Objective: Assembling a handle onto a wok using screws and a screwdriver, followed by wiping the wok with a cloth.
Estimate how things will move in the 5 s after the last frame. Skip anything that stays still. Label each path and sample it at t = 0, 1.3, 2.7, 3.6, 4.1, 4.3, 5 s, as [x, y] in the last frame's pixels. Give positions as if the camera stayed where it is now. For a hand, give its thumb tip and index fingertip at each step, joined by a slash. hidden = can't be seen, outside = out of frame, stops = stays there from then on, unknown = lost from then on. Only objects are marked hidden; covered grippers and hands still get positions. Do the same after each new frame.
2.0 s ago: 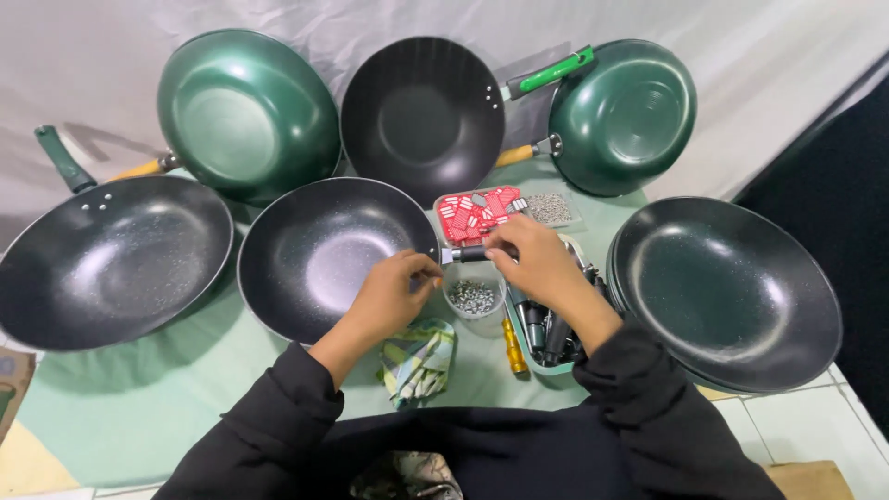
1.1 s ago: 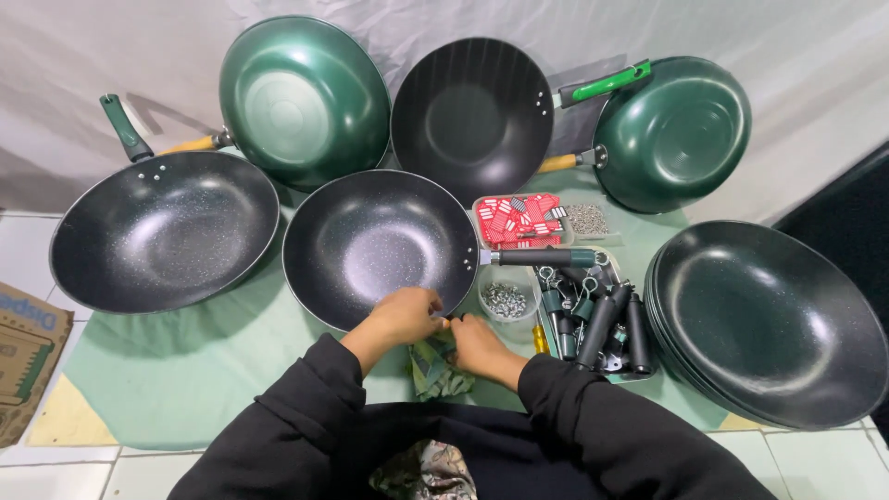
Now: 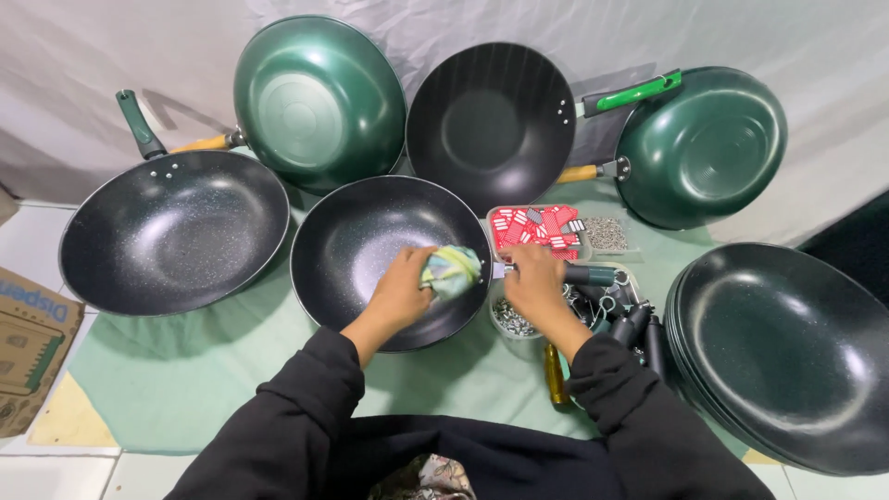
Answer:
black speckled wok with black and dark green handle: [390, 262] [383, 305] stops
green and white patterned cloth: [449, 272] [411, 278] [426, 280] [377, 343] [438, 304] [436, 288] [360, 284]
left hand: [428, 290]/[434, 248] [411, 307]/[416, 282] [412, 315]/[430, 286] [390, 335]/[391, 336] [430, 328]/[441, 315] [428, 320]/[444, 297] [379, 301]/[365, 295]
right hand: [512, 275]/[497, 253] [543, 308]/[516, 290] [549, 316]/[519, 294] [547, 310]/[519, 294] [547, 310]/[519, 291] [546, 311]/[518, 292] [530, 310]/[516, 286]

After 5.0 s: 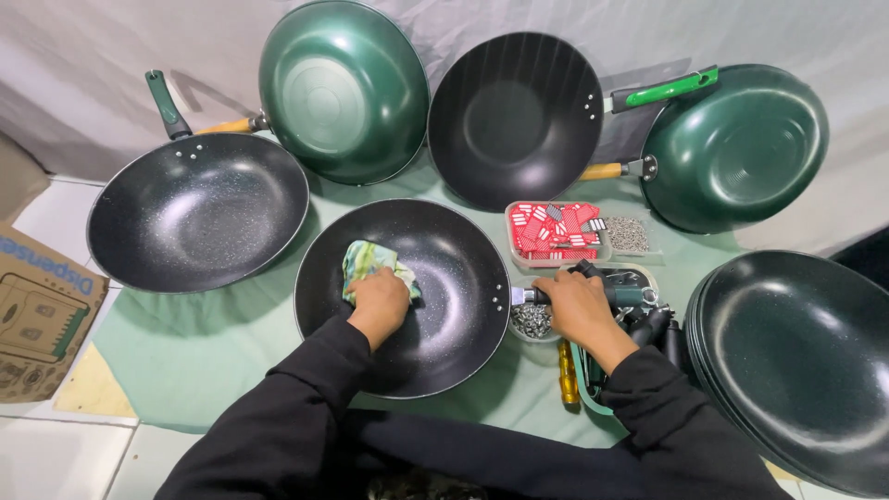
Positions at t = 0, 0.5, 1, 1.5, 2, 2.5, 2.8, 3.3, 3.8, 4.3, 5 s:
green and white patterned cloth: [378, 272] [419, 344] [457, 287] [394, 256] [394, 323] [455, 299] [446, 269] [388, 259] [422, 333] [458, 283] [373, 278]
left hand: [397, 290]/[383, 283] [417, 339]/[419, 335] [449, 319]/[466, 297] [401, 280]/[399, 268] [409, 317]/[408, 320] [449, 321]/[459, 308] [430, 311]/[456, 283] [406, 282]/[402, 267] [432, 315]/[433, 318] [443, 320]/[462, 299] [406, 298]/[397, 293]

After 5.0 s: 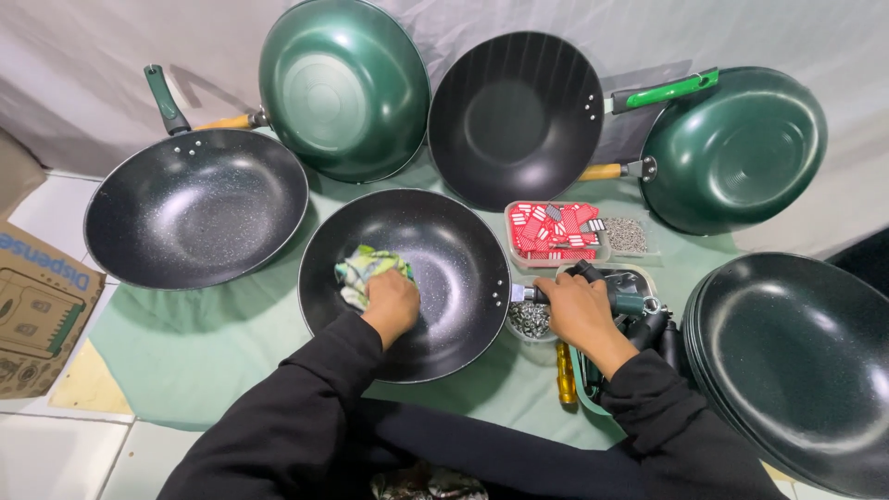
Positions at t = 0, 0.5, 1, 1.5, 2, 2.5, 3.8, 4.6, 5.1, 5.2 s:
green and white patterned cloth: [372, 275] [437, 318] [435, 250] [362, 273] [405, 324] [439, 302] [471, 298] [392, 232] [400, 302] [422, 309]
left hand: [406, 294]/[396, 290] [461, 331]/[451, 319] [420, 306]/[447, 275] [399, 283]/[397, 286] [422, 321]/[420, 315] [437, 324]/[457, 320] [460, 320]/[465, 309] [397, 274]/[400, 249] [433, 316]/[430, 321] [438, 333]/[439, 330]

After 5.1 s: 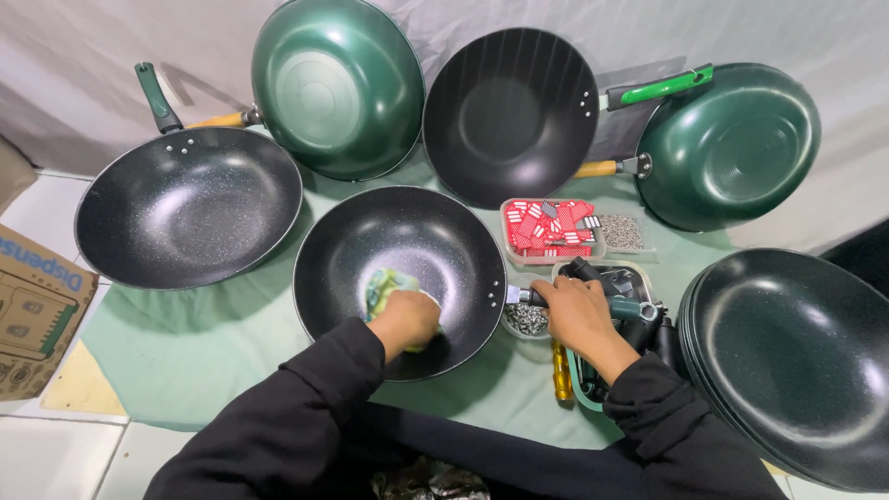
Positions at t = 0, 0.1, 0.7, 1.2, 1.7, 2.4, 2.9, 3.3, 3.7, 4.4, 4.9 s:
green and white patterned cloth: [396, 301] [418, 309] [419, 244] [394, 282] [465, 274] [396, 201] [326, 247] [363, 331] [448, 327] [414, 251] [378, 294]
left hand: [429, 316]/[425, 321] [434, 332]/[434, 329] [419, 285]/[429, 262] [421, 307]/[417, 311] [463, 309]/[483, 284] [419, 216]/[420, 207] [352, 267]/[346, 264] [368, 361]/[368, 337] [453, 351]/[461, 326] [426, 270]/[426, 242] [401, 317]/[391, 291]

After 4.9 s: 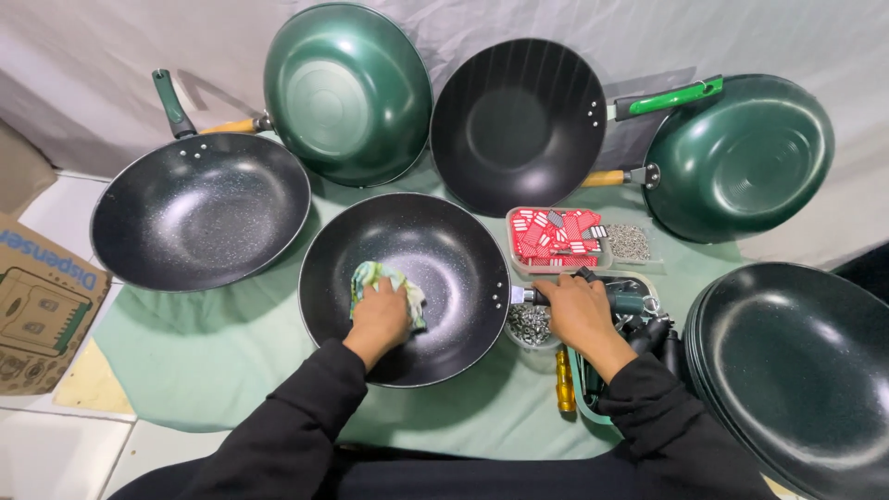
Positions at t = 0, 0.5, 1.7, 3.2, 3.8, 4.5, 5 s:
green and white patterned cloth: [385, 293] [456, 315] [378, 306] [374, 281] [430, 319] [423, 240] [375, 286]
left hand: [407, 317]/[398, 291] [460, 344]/[469, 312] [392, 322]/[391, 308] [393, 294]/[383, 278] [436, 351]/[440, 328] [435, 254]/[442, 236] [387, 292]/[385, 291]

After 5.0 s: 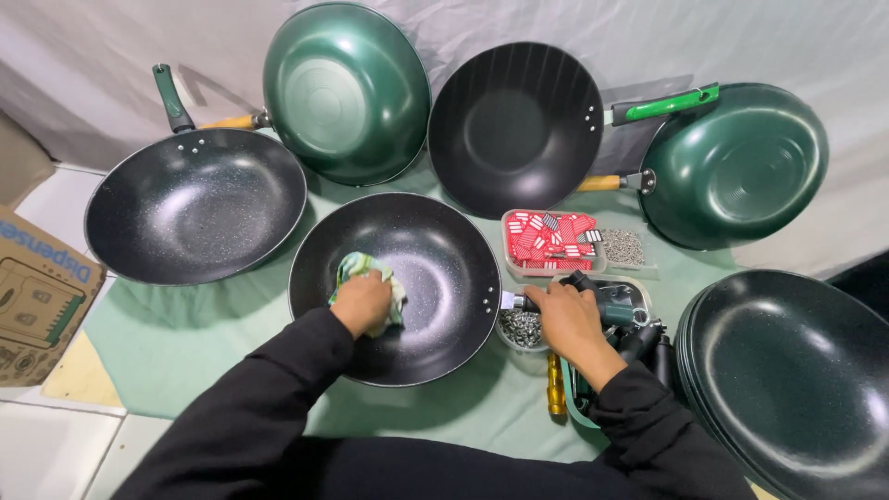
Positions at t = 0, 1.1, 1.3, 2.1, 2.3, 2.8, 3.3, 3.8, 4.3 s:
green and white patterned cloth: [368, 287] [386, 255] [371, 275] [431, 269] [391, 250] [375, 325] [434, 275] [379, 274] [460, 279]
left hand: [380, 294]/[379, 293] [393, 272]/[403, 252] [384, 285]/[382, 275] [430, 300]/[445, 272] [398, 270]/[407, 249] [391, 312]/[390, 311] [440, 299]/[452, 281] [393, 290]/[393, 279] [455, 300]/[484, 264]

